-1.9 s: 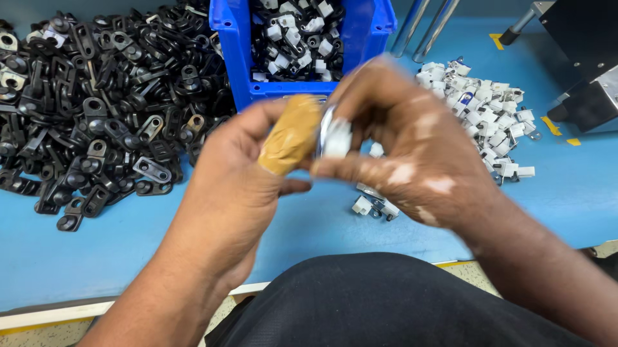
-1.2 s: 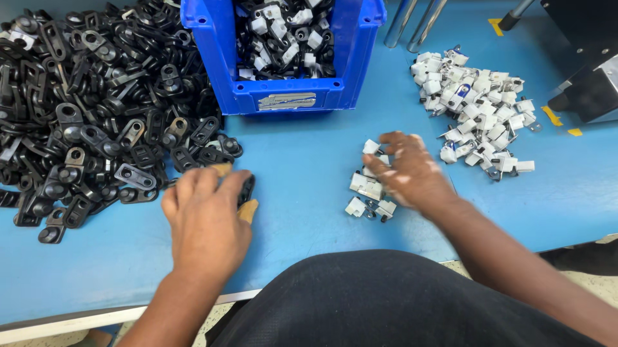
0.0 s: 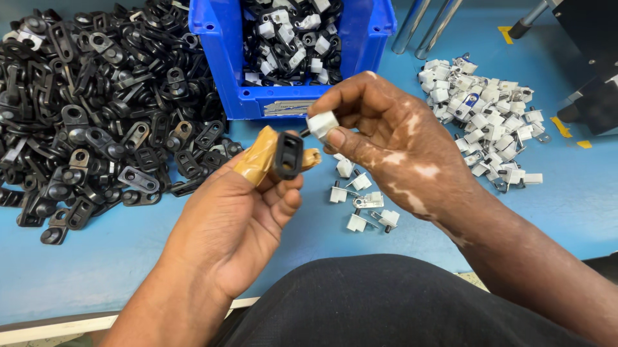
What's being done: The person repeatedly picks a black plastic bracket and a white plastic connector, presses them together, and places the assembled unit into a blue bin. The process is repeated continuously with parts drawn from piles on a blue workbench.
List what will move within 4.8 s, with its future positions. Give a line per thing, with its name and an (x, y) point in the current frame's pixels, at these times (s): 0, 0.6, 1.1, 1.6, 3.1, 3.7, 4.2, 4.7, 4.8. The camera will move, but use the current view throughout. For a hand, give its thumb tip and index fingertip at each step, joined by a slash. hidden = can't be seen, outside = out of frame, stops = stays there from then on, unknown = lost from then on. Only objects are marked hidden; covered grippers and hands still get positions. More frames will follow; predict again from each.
black plastic bracket: (288, 155) (335, 133) (329, 121) (333, 128) hidden hidden (314, 87) (323, 42) hidden
white plastic connector: (322, 123) (332, 89) (343, 73) (366, 77) (327, 124) (328, 145) (330, 116) (301, 27) hidden
left hand: (263, 142)/(286, 149) (307, 114)/(308, 95) (300, 118)/(293, 74) (313, 101)/(307, 73) (299, 88)/(287, 45) (310, 94)/(310, 65) (281, 119)/(281, 59) (209, 203)/(209, 184) (217, 215)/(207, 192)
right hand: (328, 137)/(326, 114) (331, 106)/(325, 73) (335, 114)/(358, 59) (329, 112)/(375, 53) (312, 146)/(341, 100) (281, 190)/(347, 100) (284, 182)/(353, 99) (360, 101)/(369, 32) (375, 101)/(399, 33)

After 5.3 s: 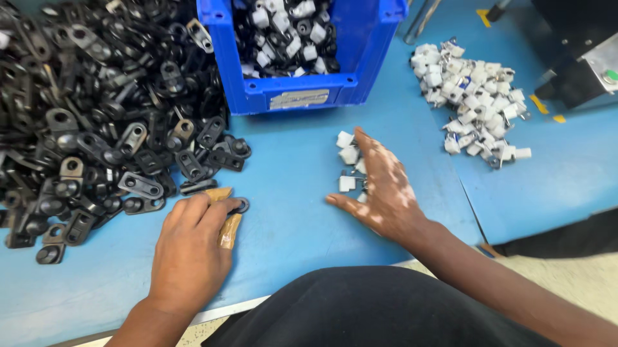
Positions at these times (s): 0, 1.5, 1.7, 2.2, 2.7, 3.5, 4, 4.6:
black plastic bracket: (237, 205) (279, 200) (295, 191) (304, 166) (307, 155) (314, 165) (320, 172) (322, 132)
white plastic connector: hidden (321, 181) (315, 156) (342, 128) (332, 148) (341, 130) (335, 124) (360, 98)
left hand: (229, 231)/(238, 201) (262, 209)/(275, 184) (277, 195)/(288, 172) (280, 154)/(303, 158) (289, 151)/(308, 153) (306, 140)/(316, 122) (298, 134)/(300, 121) (297, 130)/(297, 103)
right hand: (331, 204)/(359, 137) (326, 192)/(322, 189) (335, 158)/(332, 159) (348, 152)/(347, 127) (339, 156)/(326, 127) (341, 171)/(343, 114) (335, 164)/(352, 113) (331, 137)/(377, 81)

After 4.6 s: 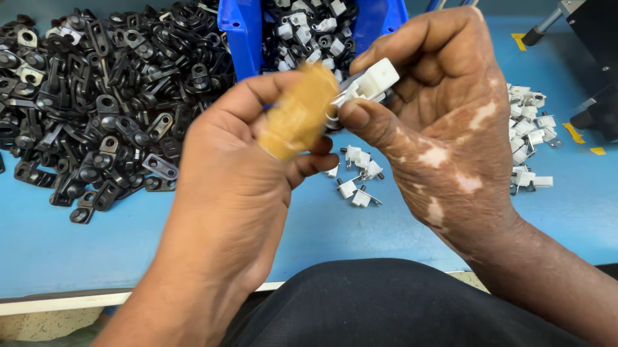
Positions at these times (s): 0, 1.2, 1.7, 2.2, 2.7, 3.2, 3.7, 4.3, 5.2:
black plastic bracket: (338, 111) hidden (373, 103) (362, 143) (397, 102) (328, 70) hidden hidden hidden
white plastic connector: (375, 81) (353, 134) (387, 139) (379, 153) (407, 128) (341, 78) hidden hidden hidden
black plastic bracket: hidden hidden hidden hidden hidden (252, 156) (260, 152) (315, 154) (339, 126)
white plastic connector: (331, 171) (331, 171) (331, 171) (331, 171) (331, 171) (331, 171) (339, 155) (329, 132) (344, 82)
left hand: (315, 109)/(315, 86) (333, 77)/(321, 19) (346, 120)/(343, 86) (358, 104)/(358, 85) (352, 131)/(351, 91) (269, 173)/(258, 155) (256, 144)/(257, 128) (292, 136)/(309, 139) (322, 120)/(317, 80)
right hand: (347, 111)/(392, 64) (335, 151)/(359, 103) (331, 200)/(398, 105) (349, 220)/(410, 126) (359, 189)/(425, 115) (372, 100)/(389, 67) (343, 164)/(334, 151) (334, 147)/(336, 115) (345, 107)/(348, 83)

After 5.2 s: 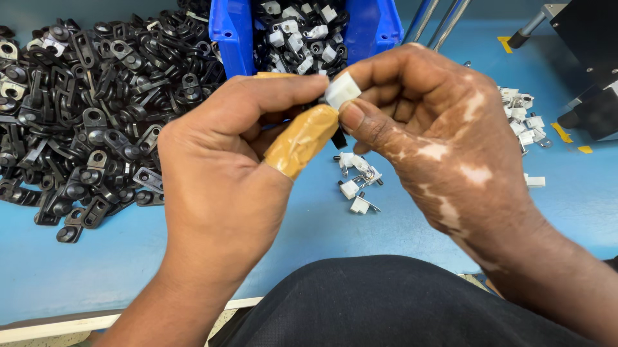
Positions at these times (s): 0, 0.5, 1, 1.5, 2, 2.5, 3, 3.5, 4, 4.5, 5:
black plastic bracket: (337, 134) (336, 154) (337, 124) (330, 115) (324, 108) (316, 125) (319, 115) (312, 187) hidden hidden hidden
white plastic connector: (342, 92) (363, 108) (385, 91) (394, 106) (359, 111) (326, 139) (327, 131) (325, 190) hidden hidden hidden
black plastic bracket: hidden hidden hidden hidden hidden hidden hidden hidden (271, 162) (290, 147) (299, 145)
white plastic connector: hidden hidden hidden hidden hidden hidden hidden hidden (348, 152) (348, 142) (347, 117)
left hand: (320, 129)/(314, 88) (330, 108)/(332, 86) (336, 108)/(335, 91) (325, 118)/(319, 92) (292, 129)/(287, 67) (302, 106)/(310, 77) (304, 97)/(310, 77) (272, 157)/(285, 143) (275, 169)/(268, 150) (267, 146)/(277, 129) (270, 128)/(298, 139)
right hand: (343, 114)/(344, 89) (354, 143)/(380, 94) (364, 128)/(388, 80) (345, 119)/(366, 98) (336, 130)/(341, 95) (307, 179)/(348, 118) (301, 178)/(354, 111) (321, 199)/(321, 161) (340, 158)/(352, 137) (342, 129)/(345, 130) (345, 139)/(346, 103)

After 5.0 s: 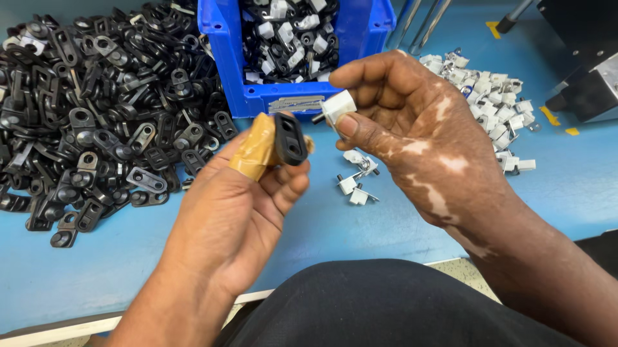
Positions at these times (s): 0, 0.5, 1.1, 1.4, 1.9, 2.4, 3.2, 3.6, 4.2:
black plastic bracket: (290, 138) (297, 122) (334, 115) (367, 119) (345, 146) (358, 139) (344, 86) hidden hidden
white plastic connector: (338, 107) (339, 123) (356, 96) (365, 63) (373, 96) (386, 93) (403, 64) (394, 86) (382, 88)
left hand: (259, 122)/(289, 133) (282, 133)/(305, 142) (306, 108)/(326, 106) (359, 90)/(350, 60) (329, 100)/(330, 79) (333, 114)/(329, 86) (302, 74)/(309, 57) (322, 66)/(311, 36) (301, 111)/(292, 56)
right hand: (337, 130)/(337, 93) (360, 136)/(344, 106) (363, 110)/(352, 79) (365, 76)/(362, 54) (351, 130)/(386, 64) (372, 119)/(408, 75) (361, 106)/(408, 43) (348, 108)/(372, 69) (345, 104)/(366, 64)

